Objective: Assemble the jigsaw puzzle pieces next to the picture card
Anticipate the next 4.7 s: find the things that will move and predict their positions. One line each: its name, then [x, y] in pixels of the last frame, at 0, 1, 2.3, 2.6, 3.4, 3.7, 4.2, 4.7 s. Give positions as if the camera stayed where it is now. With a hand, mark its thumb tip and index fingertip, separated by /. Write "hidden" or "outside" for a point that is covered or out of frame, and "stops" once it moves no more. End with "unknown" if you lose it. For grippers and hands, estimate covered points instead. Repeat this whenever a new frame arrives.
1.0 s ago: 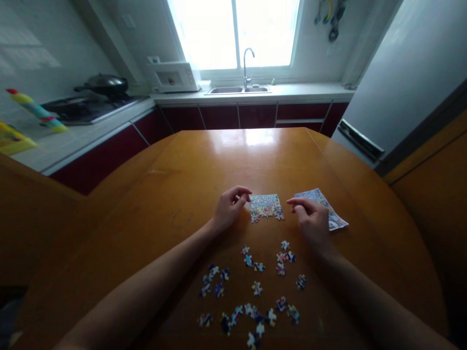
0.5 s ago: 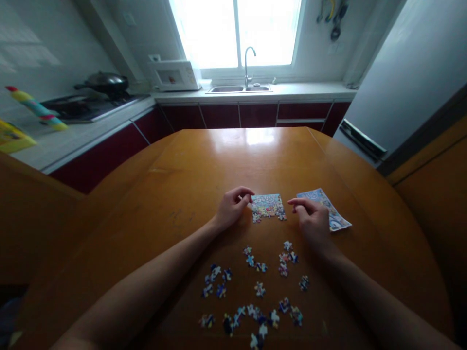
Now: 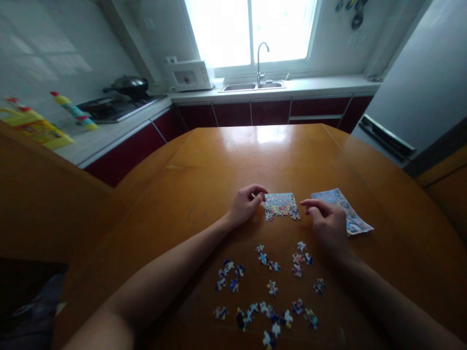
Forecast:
left hand: [264, 195]/[267, 195] [264, 195]/[269, 196] [265, 194]/[269, 195] [264, 194]/[268, 194] [264, 194]/[268, 194] [267, 197]/[270, 198] [273, 203]/[275, 209] [271, 199]/[274, 204]
right hand: [311, 208]/[301, 205] [310, 210]/[301, 208] [256, 276]/[253, 280] [258, 271]/[257, 274] [268, 259]/[260, 263] [267, 260]/[260, 263] [268, 260]/[260, 264] [292, 226]/[283, 223]

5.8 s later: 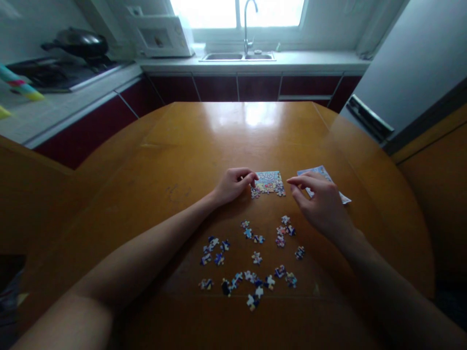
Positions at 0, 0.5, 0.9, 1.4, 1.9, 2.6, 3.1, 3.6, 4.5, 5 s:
pink and white puzzle piece: [281, 230] [281, 230] [281, 230] [281, 230] [281, 230] [281, 230] [281, 230] [281, 230] [274, 219] [272, 223]
green and blue puzzle piece: [291, 280] [291, 280] [290, 274] [292, 269] stops
right hand: [293, 186]/[287, 185] [292, 279]/[287, 278] [302, 285]/[289, 280] [302, 278]/[295, 275] [302, 275]/[292, 267] [311, 256]/[300, 247] [311, 251]/[302, 243] [287, 229]/[284, 232] [274, 220]/[279, 222] [276, 220]/[274, 225]

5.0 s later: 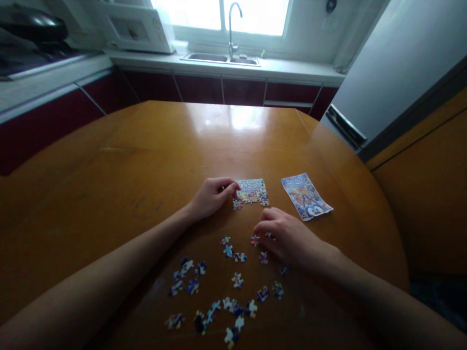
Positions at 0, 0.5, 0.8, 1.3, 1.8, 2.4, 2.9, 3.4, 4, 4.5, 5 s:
pink and purple puzzle piece: [263, 258] [263, 258] [263, 258] [263, 262] [262, 261] [261, 261] [263, 220] [260, 223] stops
right hand: [260, 235]/[258, 240] [273, 258]/[267, 261] [265, 255]/[264, 258] [265, 258]/[267, 263] [265, 264]/[263, 259] [266, 261]/[264, 267] [268, 220]/[264, 223] [267, 216]/[261, 221] [274, 212]/[268, 217] [270, 216]/[265, 222] [267, 218]/[264, 223]

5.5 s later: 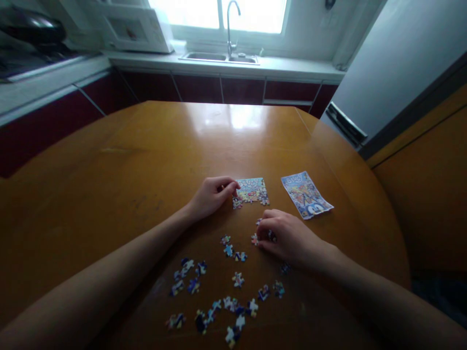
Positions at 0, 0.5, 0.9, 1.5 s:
pink and white puzzle piece: [255, 239] [255, 239] [246, 233] [239, 227]
right hand: [257, 243]/[261, 243] [258, 241]/[260, 244] [260, 241]/[257, 244] [243, 231]/[240, 230]

